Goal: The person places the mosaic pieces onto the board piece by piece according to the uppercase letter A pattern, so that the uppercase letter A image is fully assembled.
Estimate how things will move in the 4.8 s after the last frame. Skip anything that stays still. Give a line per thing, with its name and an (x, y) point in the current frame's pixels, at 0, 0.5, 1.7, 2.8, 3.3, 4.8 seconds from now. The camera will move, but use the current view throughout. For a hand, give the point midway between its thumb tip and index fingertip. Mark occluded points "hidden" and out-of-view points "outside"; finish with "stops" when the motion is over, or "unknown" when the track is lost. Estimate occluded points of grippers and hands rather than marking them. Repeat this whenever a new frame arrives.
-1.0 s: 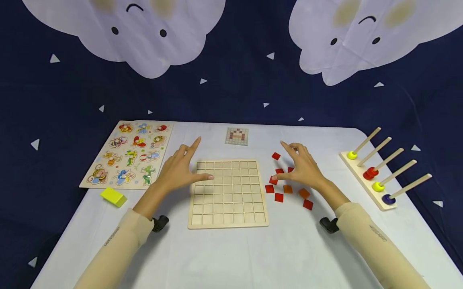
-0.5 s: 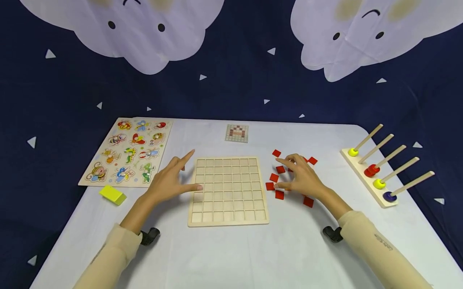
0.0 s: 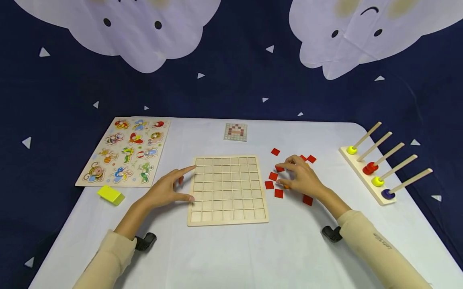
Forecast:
red square mosaic tile: (273, 176) (273, 176) (266, 170) (229, 160) (225, 161) (225, 161)
right hand: (278, 175) (275, 175) (269, 173) (230, 161) (228, 164) (278, 152)

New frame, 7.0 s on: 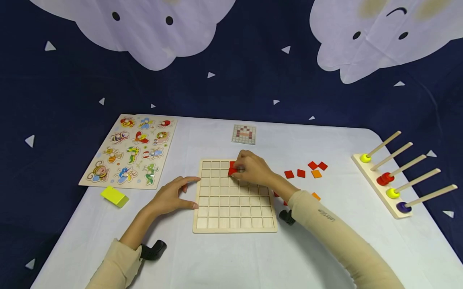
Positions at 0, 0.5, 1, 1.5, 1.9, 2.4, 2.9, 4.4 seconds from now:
red square mosaic tile: (289, 174) (289, 174) (289, 174) (289, 174) (289, 174) (289, 174) (288, 175) (241, 178)
right hand: (233, 173) (226, 174) (225, 175) (252, 172) (275, 175) (291, 175) (292, 177) (244, 180)

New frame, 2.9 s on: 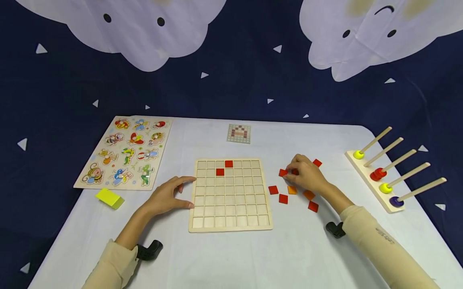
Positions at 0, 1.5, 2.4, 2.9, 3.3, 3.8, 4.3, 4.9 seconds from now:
red square mosaic tile: (283, 173) (236, 177) (213, 180) stops
right hand: (287, 175) (239, 178) (215, 181) (213, 183) (225, 179) (260, 184) (274, 192) (274, 191)

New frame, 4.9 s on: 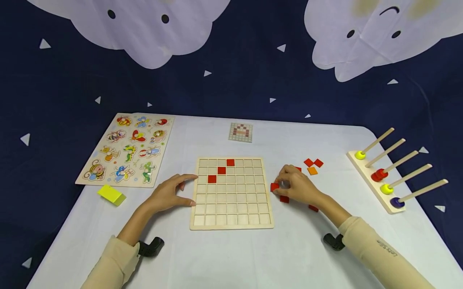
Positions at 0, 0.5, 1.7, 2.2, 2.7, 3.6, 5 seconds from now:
red square mosaic tile: (275, 187) (260, 185) (215, 189) (211, 188) stops
red square mosaic tile: (284, 199) (284, 199) (284, 199) (284, 199) (284, 199) (284, 197) (259, 193)
right hand: (275, 190) (260, 188) (215, 190) (212, 191) (228, 189) (282, 198) (259, 196)

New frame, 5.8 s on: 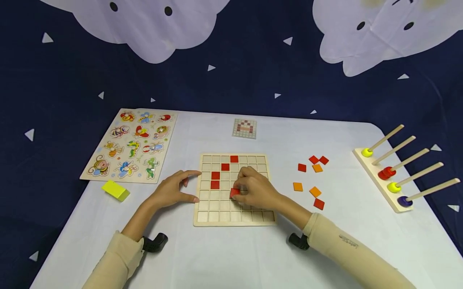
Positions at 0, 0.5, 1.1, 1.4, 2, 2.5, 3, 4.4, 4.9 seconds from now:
red square mosaic tile: (234, 193) (221, 196) (214, 195) stops
red square mosaic tile: (319, 204) (319, 204) (319, 204) (319, 204) (319, 204) (319, 203) (320, 203) (280, 184) (264, 173)
right hand: (235, 195) (221, 198) (214, 198) (216, 195) (262, 189) (297, 196) (316, 204) (281, 186) (263, 175)

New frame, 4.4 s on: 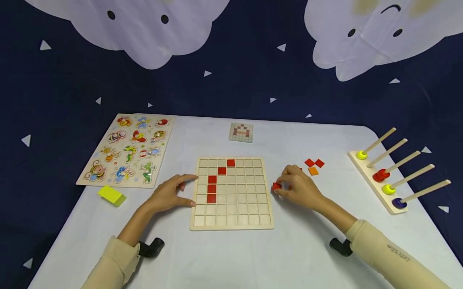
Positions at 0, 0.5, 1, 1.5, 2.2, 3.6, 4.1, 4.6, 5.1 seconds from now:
red square mosaic tile: (276, 187) (260, 176) (244, 172) (240, 170) stops
red square mosaic tile: (298, 171) (298, 171) (298, 171) (298, 171) hidden (294, 171) (278, 173) (265, 176) (253, 178)
right hand: (277, 189) (260, 179) (244, 174) (240, 173) (267, 166) (300, 174) (283, 176) (269, 179) (256, 180)

